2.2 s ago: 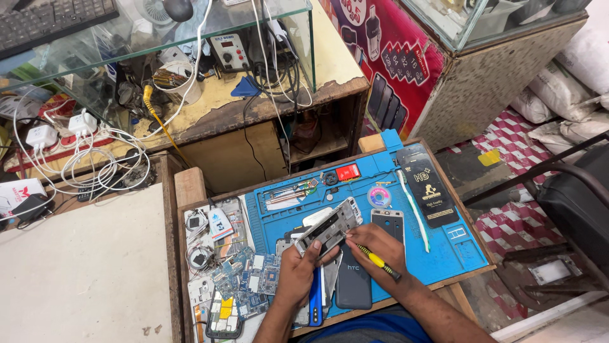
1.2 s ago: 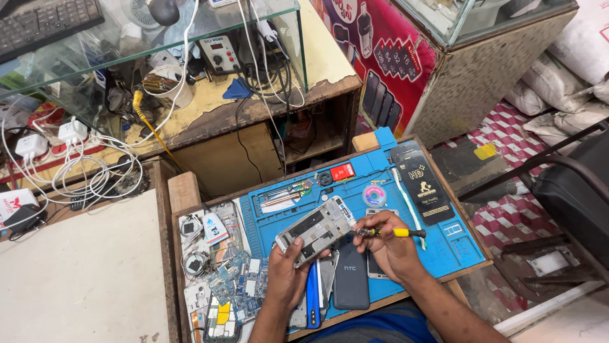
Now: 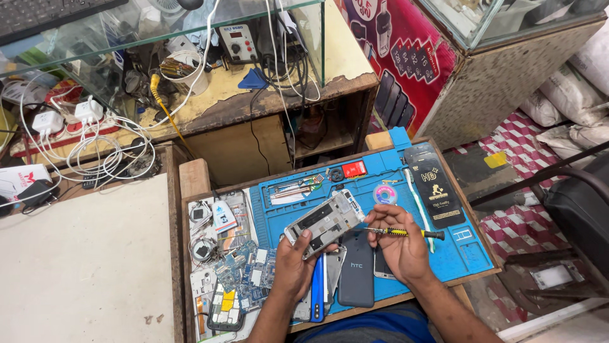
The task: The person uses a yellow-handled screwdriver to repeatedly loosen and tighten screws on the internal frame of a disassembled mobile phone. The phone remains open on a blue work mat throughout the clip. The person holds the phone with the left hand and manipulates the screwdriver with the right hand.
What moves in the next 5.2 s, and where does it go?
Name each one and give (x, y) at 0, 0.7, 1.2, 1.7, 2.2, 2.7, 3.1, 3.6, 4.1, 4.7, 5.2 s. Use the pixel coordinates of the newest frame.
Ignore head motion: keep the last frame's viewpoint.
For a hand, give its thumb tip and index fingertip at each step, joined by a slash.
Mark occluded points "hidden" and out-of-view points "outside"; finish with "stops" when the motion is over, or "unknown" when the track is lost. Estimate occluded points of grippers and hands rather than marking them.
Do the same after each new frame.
yellow-handled screwdriver: (405, 232) (380, 260) (378, 261) (377, 261) (377, 259) (376, 264) (386, 251) (405, 232) (388, 245) stops
left hand: (307, 229)/(318, 224) (311, 231)/(324, 230) (319, 235)/(331, 233) (319, 234)/(332, 232) (318, 235)/(331, 230) (314, 232)/(324, 228) (309, 229)/(323, 227) (303, 228)/(322, 225) (310, 230)/(324, 226) stops
right hand: (410, 213)/(377, 210) (359, 254)/(359, 238) (354, 251)/(356, 244) (354, 250)/(355, 245) (353, 249)/(355, 243) (355, 251)/(357, 243) (367, 240)/(360, 233) (403, 220)/(379, 221) (375, 237)/(361, 232) (372, 237)/(360, 234) (369, 238)/(358, 235)

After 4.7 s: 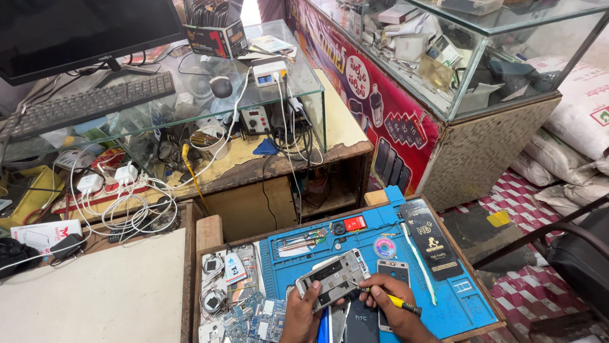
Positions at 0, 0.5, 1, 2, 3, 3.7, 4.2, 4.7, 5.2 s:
yellow-handled screwdriver: (389, 298) (388, 300) (394, 305) (378, 308) (375, 309) (383, 304) (374, 309) (372, 312) (370, 315)
right hand: (375, 289)/(363, 286) (372, 290)/(361, 288) (372, 295)/(366, 288) (358, 301)/(356, 290) (354, 301)/(353, 290) (363, 297)/(360, 286) (355, 301)/(352, 289) stops

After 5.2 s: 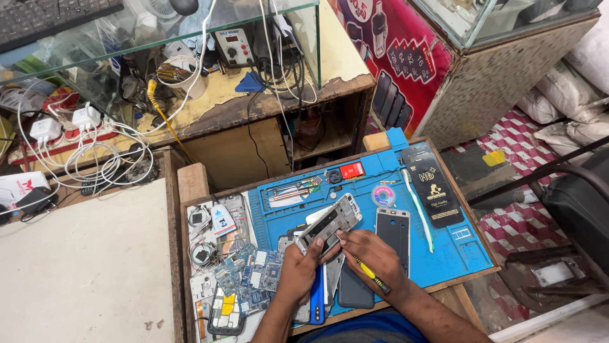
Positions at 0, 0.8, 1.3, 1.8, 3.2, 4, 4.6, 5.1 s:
yellow-handled screwdriver: (365, 268) (369, 267) (375, 266) (371, 267) (376, 258) (371, 268) (375, 263) (369, 268)

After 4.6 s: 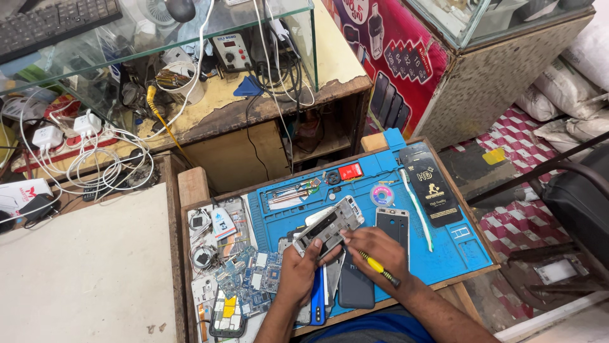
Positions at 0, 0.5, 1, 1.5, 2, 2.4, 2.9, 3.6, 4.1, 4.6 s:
silver phone internal frame: (329, 229) (329, 229) (327, 228) (328, 227) (328, 227) (327, 228) (328, 229) (328, 228) (328, 229) (315, 227)
yellow-handled screwdriver: (373, 262) (368, 267) (372, 260) (366, 267) (368, 266) (369, 264) (371, 262) (372, 263) (371, 266) (395, 248)
left hand: (317, 238)/(328, 232) (316, 239)/(328, 231) (317, 237)/(327, 232) (316, 237)/(326, 229) (318, 238)/(328, 230) (317, 238)/(327, 231) (317, 238)/(328, 234) (317, 238)/(326, 230) (316, 237)/(327, 232) (300, 235)/(310, 226)
right hand: (350, 252)/(347, 241) (347, 255)/(344, 246) (350, 249)/(347, 239) (346, 257)/(343, 247) (346, 253)/(343, 244) (348, 253)/(345, 244) (348, 255)/(345, 245) (350, 257)/(346, 246) (349, 251)/(345, 243) (373, 237)/(370, 228)

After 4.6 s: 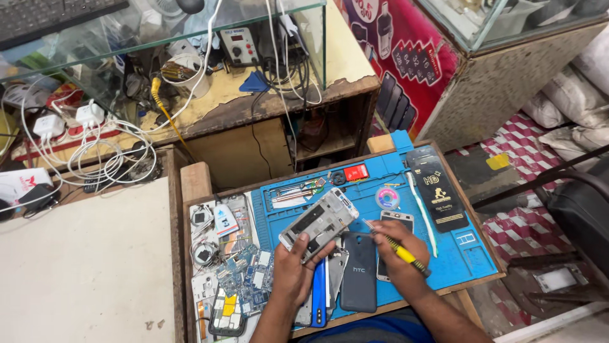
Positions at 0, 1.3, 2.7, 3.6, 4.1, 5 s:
silver phone internal frame: (319, 226) (324, 230) (333, 231) stops
yellow-handled screwdriver: (400, 250) (414, 236) (373, 262) stops
left hand: (304, 233)/(314, 225) (297, 235)/(315, 228) (317, 235)/(324, 234) stops
right hand: (378, 238)/(375, 228) (396, 223)/(393, 216) (350, 252)/(351, 243) stops

